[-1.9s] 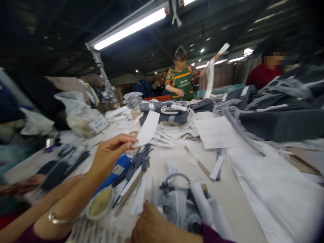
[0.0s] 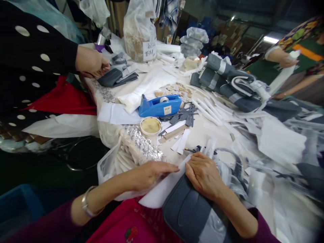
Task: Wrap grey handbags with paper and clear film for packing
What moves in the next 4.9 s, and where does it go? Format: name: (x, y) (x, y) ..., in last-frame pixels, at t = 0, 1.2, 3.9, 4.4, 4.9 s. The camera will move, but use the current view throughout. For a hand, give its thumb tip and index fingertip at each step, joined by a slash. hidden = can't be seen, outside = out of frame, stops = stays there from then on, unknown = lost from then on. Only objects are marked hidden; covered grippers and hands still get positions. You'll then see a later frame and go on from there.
small white paper strip: (163, 188) (176, 181) hidden hidden hidden
grey handbag with film band: (195, 211) (199, 204) (247, 54) (271, 44) (271, 44)
grey handbag with gold zipper: hidden outside outside outside (323, 206)
left hand: (168, 177)/(183, 172) (186, 190)/(185, 183) unknown
right hand: (186, 164)/(189, 176) (182, 168)/(189, 175) (274, 54)/(270, 64) (304, 111)/(293, 114) outside

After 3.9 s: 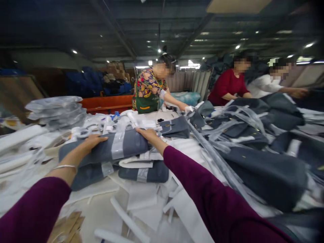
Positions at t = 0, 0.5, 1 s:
grey handbag with gold zipper: (301, 228) (301, 228) outside

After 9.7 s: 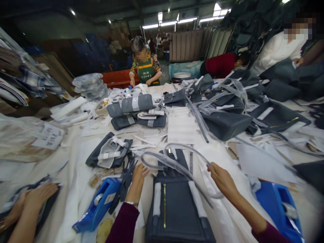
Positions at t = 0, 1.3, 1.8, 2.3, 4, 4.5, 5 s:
grey handbag with gold zipper: (178, 206) (178, 202) (175, 209) (170, 218) hidden outside outside
right hand: (207, 165)/(209, 172) (198, 189)/(200, 196) (205, 183)/(205, 190) (176, 184)/(174, 180) unknown

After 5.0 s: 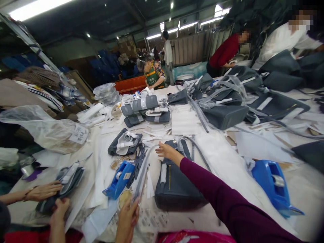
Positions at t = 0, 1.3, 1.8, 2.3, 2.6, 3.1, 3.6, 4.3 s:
grey handbag with gold zipper: (177, 184) (175, 159) (175, 159) (172, 171) (179, 183) (177, 180) (175, 175) (180, 178)
square white wrapping sheet: (184, 122) (184, 122) (198, 120) (194, 152) (184, 164) (178, 172) stops
left hand: (141, 193)/(140, 194) (161, 173)/(157, 162) (187, 168)/(182, 168) (199, 190)/(202, 180) (164, 179)/(158, 169) (155, 185)/(148, 173) (165, 184)/(168, 168) (183, 178)/(182, 166)
right hand: (160, 143)/(158, 147) (191, 128)/(197, 125) (209, 123)/(213, 120) (211, 148)/(213, 144) (199, 157)/(199, 152) (190, 157)/(187, 153) (190, 158)/(185, 155) (203, 155)/(203, 154)

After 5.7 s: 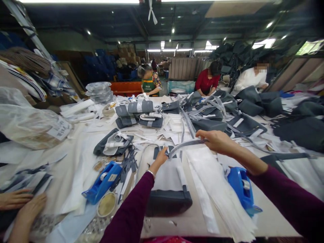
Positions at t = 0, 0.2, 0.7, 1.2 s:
grey handbag with gold zipper: (168, 184) (167, 183) (165, 188) (162, 189)
left hand: (169, 156)/(169, 150) (175, 152)/(174, 151) (176, 159)/(176, 162) (181, 171)/(187, 175)
right hand: (207, 142)/(197, 138) (200, 136)/(193, 136) (190, 154)/(188, 153) (170, 159)/(167, 162)

